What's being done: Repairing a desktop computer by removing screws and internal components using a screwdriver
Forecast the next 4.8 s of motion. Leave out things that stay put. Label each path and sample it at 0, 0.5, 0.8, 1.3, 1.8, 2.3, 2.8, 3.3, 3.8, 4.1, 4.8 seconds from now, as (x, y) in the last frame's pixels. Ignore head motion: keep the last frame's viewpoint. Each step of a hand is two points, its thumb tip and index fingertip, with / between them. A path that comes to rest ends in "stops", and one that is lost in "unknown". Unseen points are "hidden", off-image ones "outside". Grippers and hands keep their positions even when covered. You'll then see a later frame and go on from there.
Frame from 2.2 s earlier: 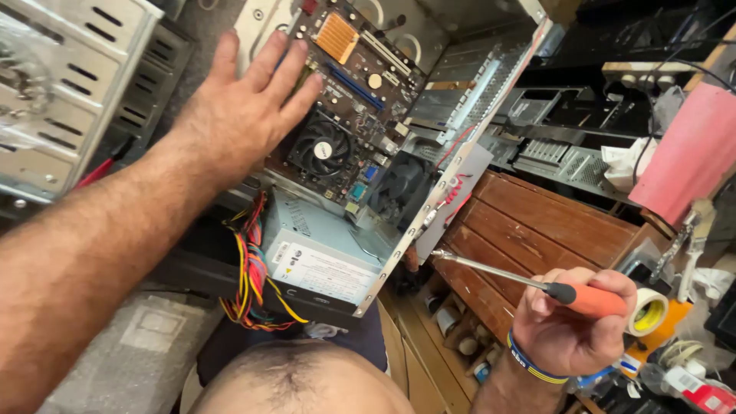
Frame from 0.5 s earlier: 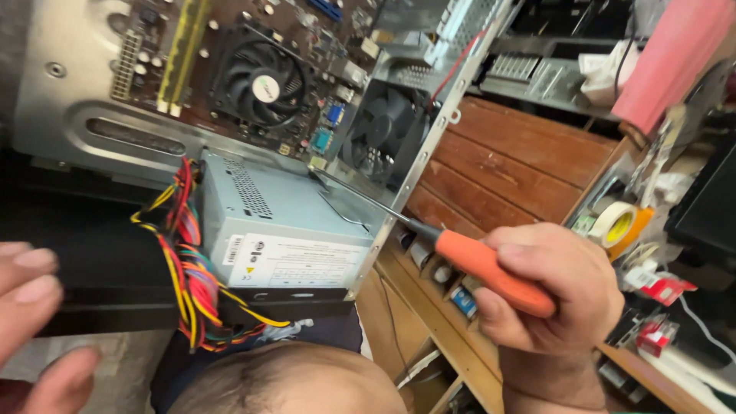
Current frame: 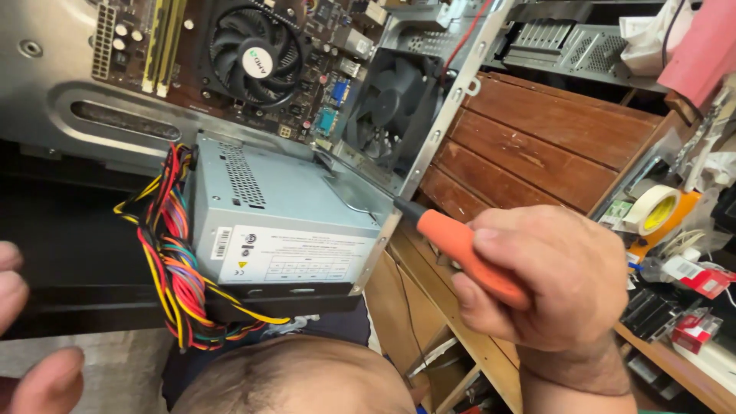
orange-handled screwdriver: (428, 221) (383, 209) (377, 203) (374, 205) (365, 200) (366, 202) (366, 226) (371, 234) (362, 227) (361, 230) (358, 236)
right hand: (460, 273)/(479, 236) (403, 256)/(418, 221) (395, 246)/(405, 215) (394, 247)/(402, 215) (393, 253)/(394, 210) (362, 259)/(451, 247) (406, 270)/(371, 233) (375, 302)/(410, 262) (348, 322)/(411, 236) (370, 286)/(404, 262) (347, 318)/(412, 278)

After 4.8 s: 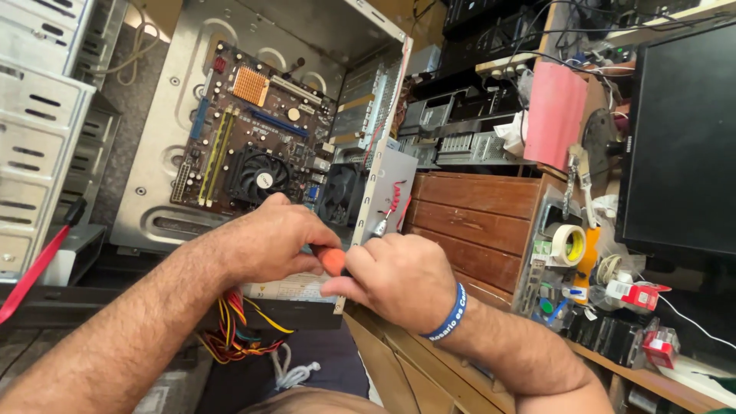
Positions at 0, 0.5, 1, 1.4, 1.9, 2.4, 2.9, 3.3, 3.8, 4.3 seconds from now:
orange-handled screwdriver: (330, 259) (330, 260) (334, 260) (334, 263) (333, 260) (334, 258) (332, 246) stops
left hand: (323, 274)/(327, 267) (316, 274)/(331, 263) (319, 270)/(332, 257) (322, 270)/(325, 265) (322, 270)/(325, 262) (320, 268)/(330, 257) (267, 171)/(273, 138) (261, 169)/(259, 133) stops
right hand: (326, 294)/(360, 269) (328, 295)/(358, 270) (339, 288)/(360, 268) (329, 302)/(354, 267) (330, 296)/(354, 259) (322, 291)/(369, 268) (327, 280)/(349, 238) (351, 260)/(349, 251) stops

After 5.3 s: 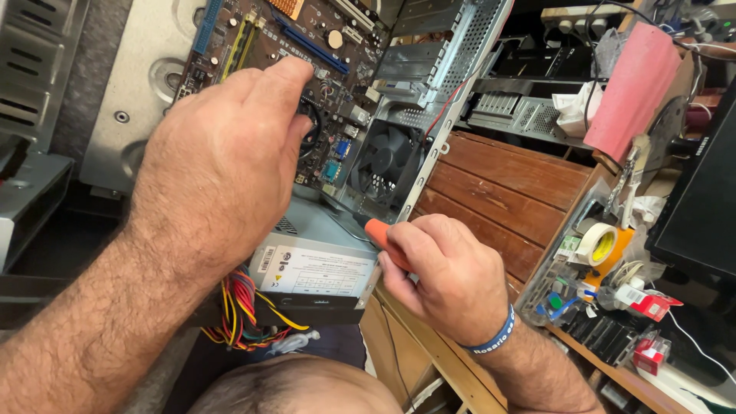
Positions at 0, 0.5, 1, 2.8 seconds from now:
orange-handled screwdriver: (375, 229) (393, 245) (505, 309) (575, 215)
left hand: (296, 124)/(298, 70) (302, 147)/(314, 141) (345, 192)/(353, 147) unknown
right hand: (390, 249)/(395, 236) (409, 270)/(420, 254) (531, 358)/(582, 337) (617, 243)/(645, 221)

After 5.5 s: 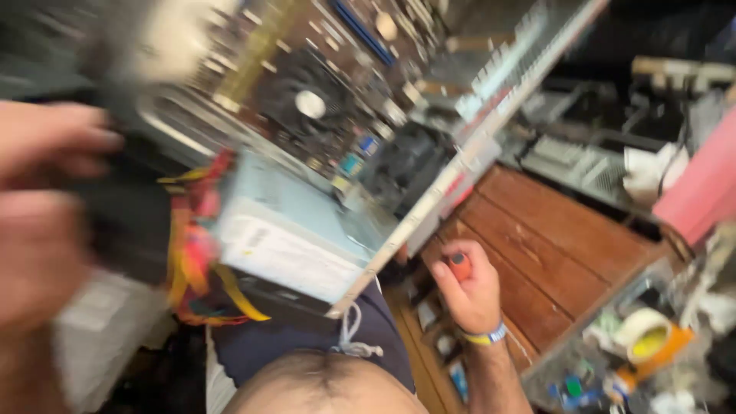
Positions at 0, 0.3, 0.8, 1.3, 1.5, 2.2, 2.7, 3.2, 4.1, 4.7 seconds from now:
orange-handled screwdriver: (458, 265) (507, 267) (544, 276) (533, 266) (528, 261) (540, 263) (547, 321) (563, 381) hidden hidden
left hand: (56, 191)/(106, 133) (68, 275)/(27, 215) unknown
right hand: (438, 264)/(446, 253) (482, 265)/(491, 254) (501, 260)/(520, 255) (494, 247)/(515, 244) (488, 240)/(506, 238) (497, 239)/(519, 235) (624, 321)/(665, 283) unknown

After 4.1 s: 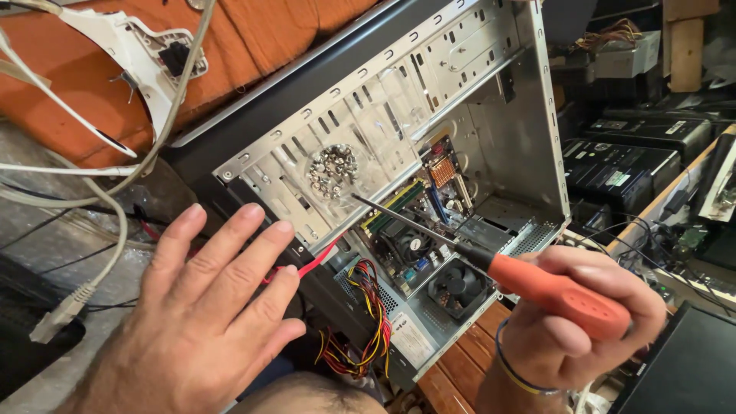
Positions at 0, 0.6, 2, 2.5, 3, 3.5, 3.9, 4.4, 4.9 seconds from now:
orange-handled screwdriver: (492, 263) (479, 248) (588, 387) outside (543, 357) (538, 352) (526, 325) (522, 306) (525, 306)
small silver screw: hidden (343, 186) (372, 300) (420, 346) hidden hidden hidden hidden hidden
left hand: (308, 322)/(291, 277) (306, 276)/(294, 248) (383, 318)/(366, 293) (434, 363)/(418, 351) (370, 368)/(375, 356) (338, 359)/(327, 345) (336, 198)/(325, 195) (324, 214)/(291, 184) (344, 255)/(316, 204)
right hand: (569, 334)/(598, 280) (552, 313)/(577, 259) outside/(703, 387) outside (635, 398)/(596, 350) (635, 395)/(592, 342) (610, 355)/(576, 313) (608, 330)/(569, 294) (614, 330)/(573, 293)

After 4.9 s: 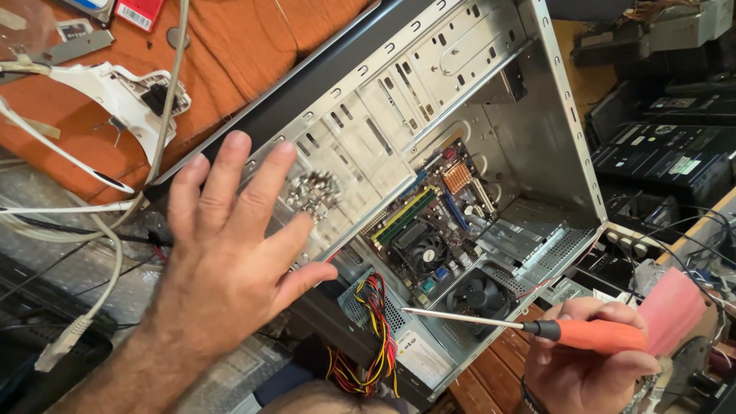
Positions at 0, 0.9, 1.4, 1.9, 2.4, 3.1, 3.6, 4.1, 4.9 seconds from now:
orange-handled screwdriver: (543, 330) (536, 332) (538, 337) (484, 287) (441, 265) (487, 308) outside outside outside
small silver screw: hidden hidden hidden hidden hidden (314, 226) (337, 358) outside outside
left hand: (339, 278)/(304, 229) (332, 289)/(306, 219) (332, 292)/(302, 206) (340, 311)/(324, 211) (338, 313)/(319, 214) (321, 221)/(305, 232) (332, 381)/(347, 337) outside outside
right hand: (648, 366)/(601, 316) (647, 370)/(605, 319) (655, 380)/(602, 325) (578, 379)/(591, 300) (505, 339)/(545, 281) outside/(621, 318) outside outside outside

